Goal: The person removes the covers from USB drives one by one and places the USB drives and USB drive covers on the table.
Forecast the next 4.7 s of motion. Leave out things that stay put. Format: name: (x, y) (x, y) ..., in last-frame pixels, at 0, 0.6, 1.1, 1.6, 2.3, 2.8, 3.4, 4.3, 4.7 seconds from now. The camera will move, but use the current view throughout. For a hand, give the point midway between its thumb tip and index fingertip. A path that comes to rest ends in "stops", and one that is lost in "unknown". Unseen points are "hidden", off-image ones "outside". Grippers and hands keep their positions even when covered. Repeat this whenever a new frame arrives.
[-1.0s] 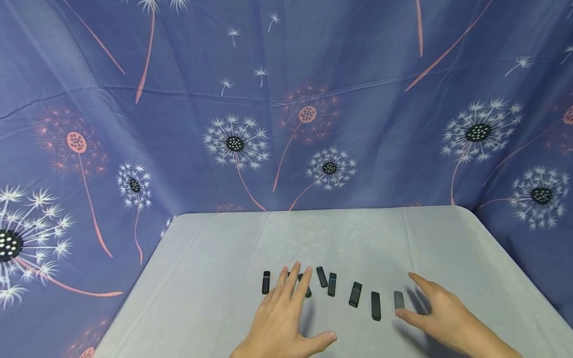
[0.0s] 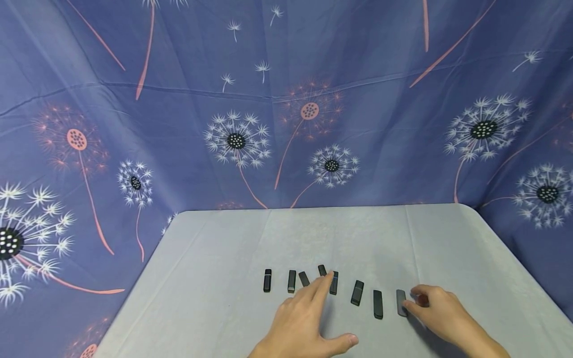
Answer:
gray USB drive: (401, 304) (402, 302) (399, 301) (395, 300) (398, 298) (395, 295) (384, 290) (361, 283) (349, 286)
small gray USB cap: (400, 293) (401, 293) (397, 292) (391, 291) (390, 290) (385, 286) (375, 282) (354, 277) (343, 280)
left hand: (351, 304) (359, 307) (364, 315) (365, 321) (360, 324) (357, 325) (339, 317) (316, 293) (325, 292)
right hand: (415, 304) (411, 310) (408, 312) (406, 315) (410, 311) (400, 302) (388, 299) (367, 290) (356, 294)

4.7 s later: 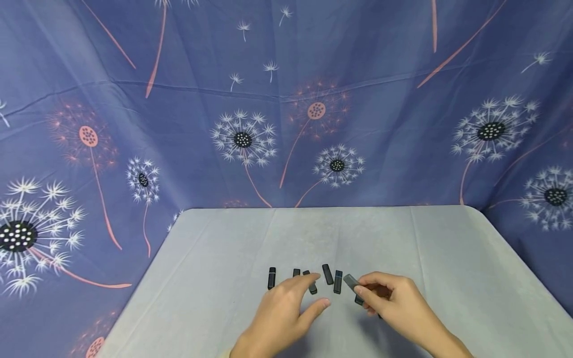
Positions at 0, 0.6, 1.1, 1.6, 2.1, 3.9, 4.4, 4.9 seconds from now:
gray USB drive: (355, 284) (333, 286) (334, 285) (335, 287) (337, 290) (346, 293) (347, 293) (365, 284)
small gray USB cap: (348, 278) (328, 282) hidden hidden hidden hidden (294, 264) (314, 268)
left hand: (331, 290) (340, 285) (338, 289) (340, 292) (339, 293) (290, 260) (303, 263) (319, 270)
right hand: (361, 293) (340, 296) (333, 294) (333, 297) (333, 299) (349, 304) (352, 302) (370, 291)

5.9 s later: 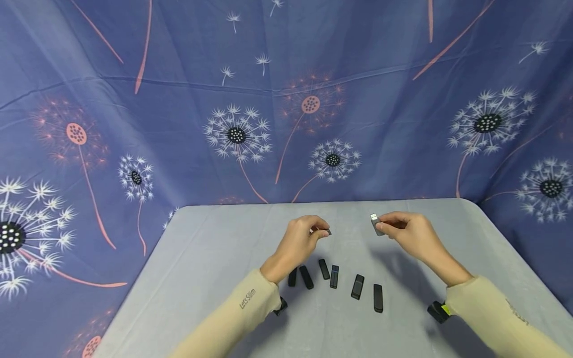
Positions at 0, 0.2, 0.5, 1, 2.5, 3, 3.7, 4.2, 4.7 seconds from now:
small gray USB cap: (328, 232) (331, 228) (338, 222) (347, 228) (362, 225) stops
left hand: (335, 232) (339, 226) (345, 223) (354, 229) (369, 226) (370, 224) (370, 223) (369, 222) (365, 219)

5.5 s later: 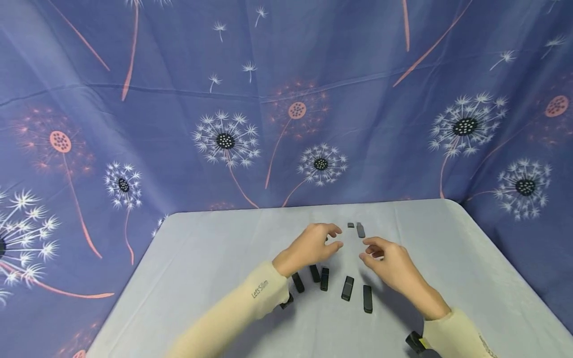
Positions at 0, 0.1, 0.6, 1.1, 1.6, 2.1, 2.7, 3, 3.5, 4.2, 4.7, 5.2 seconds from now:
black USB drive: (368, 299) (368, 299) (368, 299) (368, 299) (368, 299) (368, 299) (367, 298) (368, 297) (368, 291) (362, 291) (358, 287) (346, 287)
left hand: (349, 241) (347, 249) (327, 271) (318, 283) (317, 297) (313, 301) (324, 307) (330, 307) (333, 309) (327, 297) (319, 292) (317, 293)
right hand: (369, 251) (368, 255) (371, 280) (376, 298) (378, 303) (379, 305) (375, 301) (372, 298) (372, 299) (365, 297) (359, 291) (348, 293)

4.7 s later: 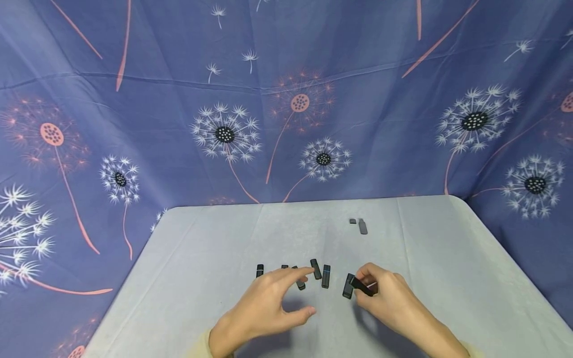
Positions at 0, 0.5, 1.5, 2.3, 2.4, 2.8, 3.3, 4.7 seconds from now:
black USB drive: (362, 287) (349, 287) (332, 271) (328, 272) (329, 272) (327, 275) (330, 276) (331, 285)
left hand: (322, 293) (320, 293) (336, 266) (335, 275) (334, 275) (332, 277) (331, 277) (330, 288)
right hand: (362, 291) (351, 294) (334, 274) (331, 277) (331, 279) (328, 283) (326, 284) (325, 294)

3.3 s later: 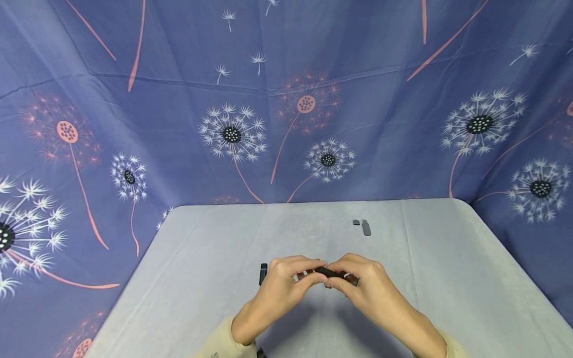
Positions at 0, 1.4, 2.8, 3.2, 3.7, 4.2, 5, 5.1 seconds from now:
black USB drive: (334, 274) (335, 283) (331, 285) (330, 288) (329, 291) (332, 292) (333, 279) (333, 279)
left hand: (335, 276) (334, 286) (331, 291) (327, 291) (327, 293) (327, 295) (337, 284) (339, 283)
right hand: (330, 283) (329, 292) (325, 298) (326, 302) (324, 304) (324, 304) (326, 293) (326, 291)

